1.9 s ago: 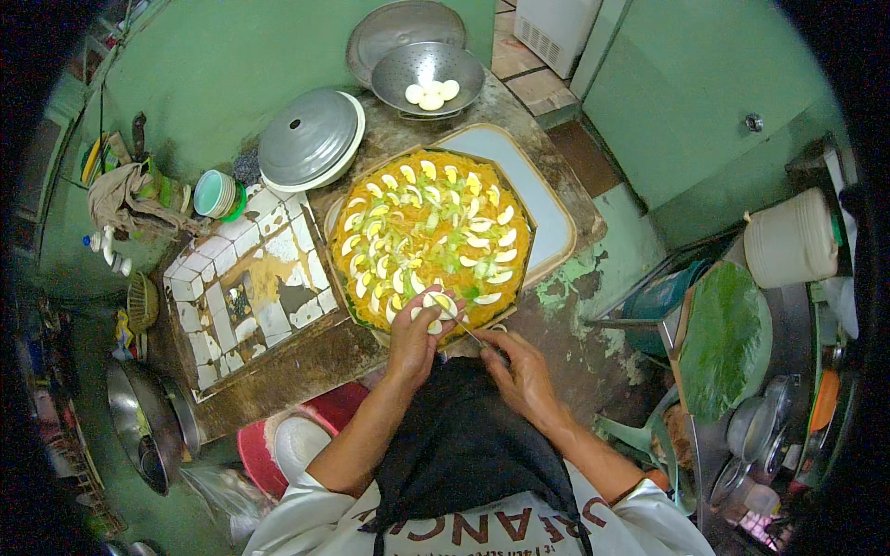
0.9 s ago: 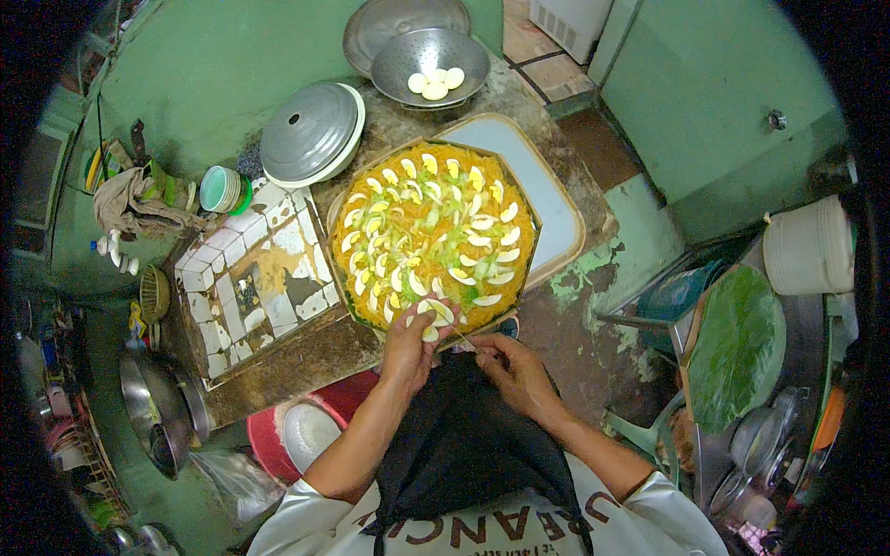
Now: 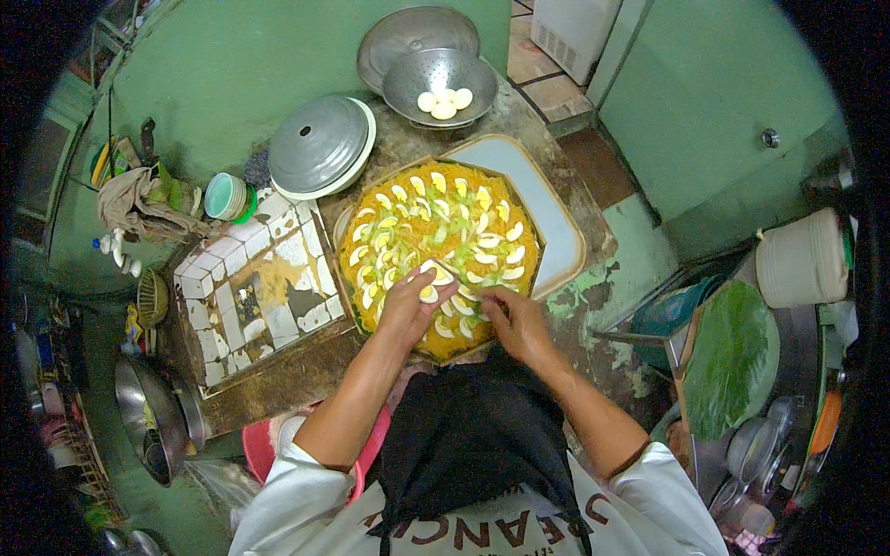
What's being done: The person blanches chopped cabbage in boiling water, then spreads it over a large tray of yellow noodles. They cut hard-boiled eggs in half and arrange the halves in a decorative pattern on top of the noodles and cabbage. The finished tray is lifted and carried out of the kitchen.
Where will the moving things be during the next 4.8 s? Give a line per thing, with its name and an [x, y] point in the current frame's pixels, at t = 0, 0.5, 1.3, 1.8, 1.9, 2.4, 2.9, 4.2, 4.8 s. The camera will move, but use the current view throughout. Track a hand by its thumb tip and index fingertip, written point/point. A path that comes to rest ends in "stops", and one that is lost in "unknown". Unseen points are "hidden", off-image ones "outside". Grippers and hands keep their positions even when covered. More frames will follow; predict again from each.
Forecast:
small kitchen knife: [470, 293] [460, 308] [431, 307] [410, 306] [416, 295] [457, 294] [489, 269] [487, 257] [490, 236]
cut hard-boiled egg pieces: [434, 279] [426, 298] [402, 286] [385, 277] [394, 268] [422, 271] [447, 268] [446, 269] [413, 262]
left hand: [431, 272]/[439, 263] [425, 292]/[431, 283] [408, 280]/[414, 270] [392, 270]/[400, 263] [400, 263]/[407, 254] [423, 265]/[429, 255] [447, 260]/[449, 250] [440, 259]/[443, 249] [429, 259]/[418, 249]
right hand: [486, 303]/[483, 293] [478, 329]/[473, 320] [434, 329]/[431, 322] [404, 335]/[408, 319] [416, 323]/[419, 306] [463, 313]/[461, 304] [503, 276]/[494, 274] [502, 261]/[491, 255] [515, 244]/[501, 244]

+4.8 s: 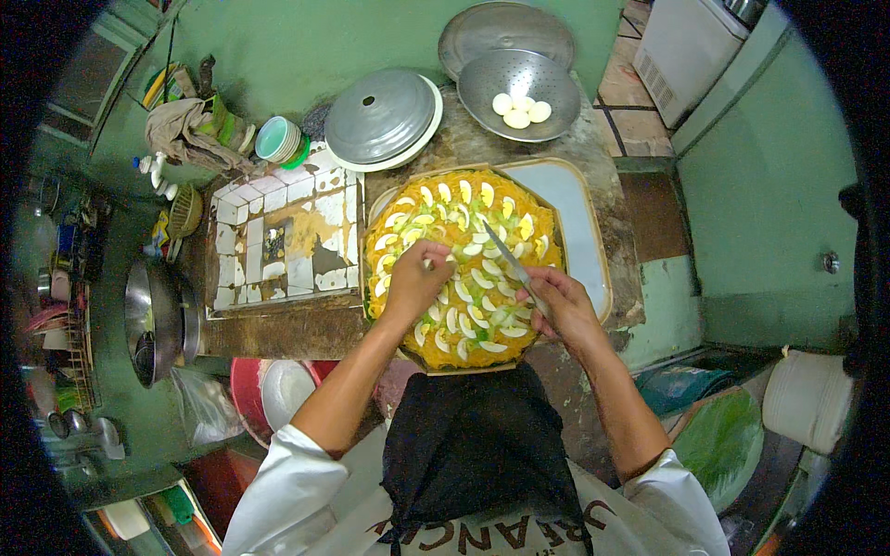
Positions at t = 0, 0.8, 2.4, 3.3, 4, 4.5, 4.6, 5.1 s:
small kitchen knife: [515, 264] [518, 388] [536, 279] [435, 336] [450, 346] [459, 350] stops
cut hard-boiled egg pieces: [434, 263] [402, 183] [366, 359] [415, 303] [436, 312] [443, 314] [447, 312] [450, 313]
left hand: [450, 265]/[443, 252] [411, 189]/[421, 168] [362, 360]/[367, 340] [412, 303]/[428, 290] [428, 308]/[442, 297] [436, 312]/[448, 302] [438, 311]/[450, 301] [445, 312]/[456, 301]
right hand: [536, 281]/[524, 276] [536, 373]/[531, 363] [543, 277]/[540, 258] [439, 360]/[443, 348] [455, 366]/[460, 352] [464, 370]/[466, 357] [472, 364]/[475, 351] [472, 372]/[474, 358]

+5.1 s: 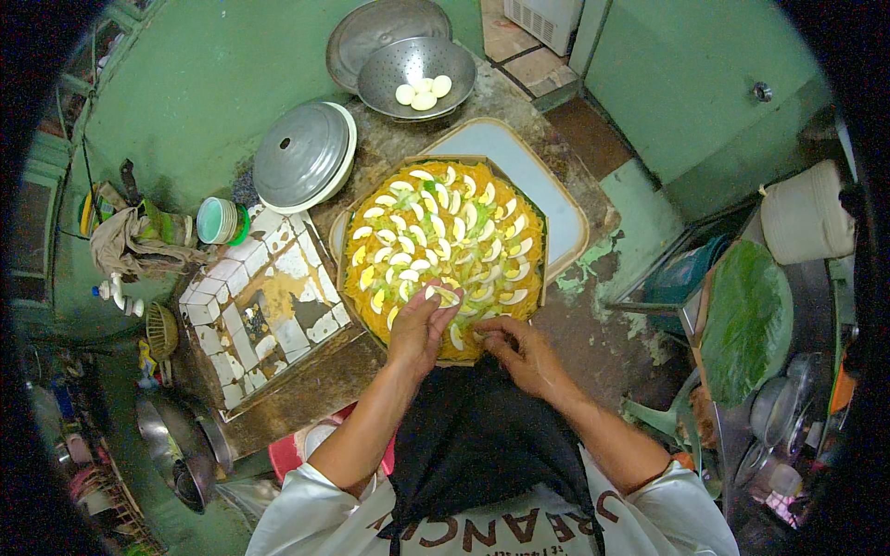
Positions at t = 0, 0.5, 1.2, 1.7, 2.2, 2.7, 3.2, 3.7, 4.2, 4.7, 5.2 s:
octagonal tray of yellow noodles: [444, 259] [444, 259] [444, 259] [444, 259] [444, 259] [444, 259] [444, 259] [444, 259] [444, 259] [396, 184] [445, 186]
small kitchen knife: [470, 324] [479, 293] [448, 292] [434, 273] [420, 260] [476, 213] [453, 79] [377, 52] stops
cut hard-boiled egg pieces: [442, 296] [448, 280] [424, 273] [406, 262] [392, 252] hidden hidden hidden hidden hidden hidden
left hand: [437, 297]/[443, 283] [443, 283]/[448, 270] [416, 275]/[425, 265] [401, 265]/[408, 254] [383, 258]/[392, 250] [392, 191]/[380, 182] [293, 250]/[303, 252] [365, 320]/[388, 317] [347, 307]/[394, 288] [373, 296]/[393, 275] [417, 249]/[447, 225]
right hand: [490, 337]/[485, 324] [500, 304]/[492, 302] [473, 307]/[466, 299] [456, 284]/[451, 281] [442, 270]/[436, 266] [499, 234]/[490, 228] [468, 94]/[464, 87] [435, 60]/[430, 55] [407, 293]/[415, 279] [399, 273]/[409, 262] [515, 229]/[504, 213]

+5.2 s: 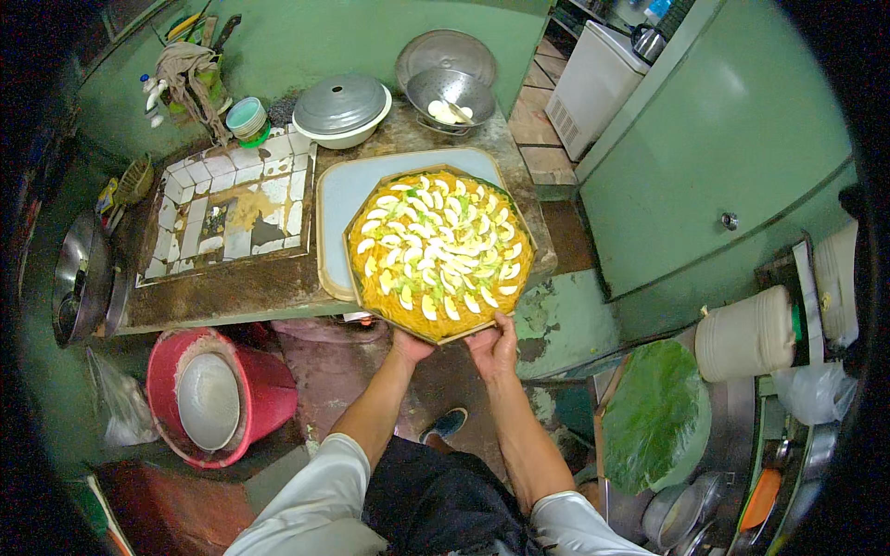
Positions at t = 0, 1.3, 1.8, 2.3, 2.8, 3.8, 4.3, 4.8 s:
octagonal tray of yellow noodles: [439, 253] [499, 273] [493, 256] [492, 250] [503, 239] [488, 218] [482, 211] [484, 183]
right hand: [491, 313]/[484, 297] [577, 330]/[590, 313] [566, 322]/[578, 307] [557, 312]/[575, 296] [563, 305]/[584, 293] [555, 283]/[569, 267] [551, 273]/[563, 261] [556, 242]/[561, 232]

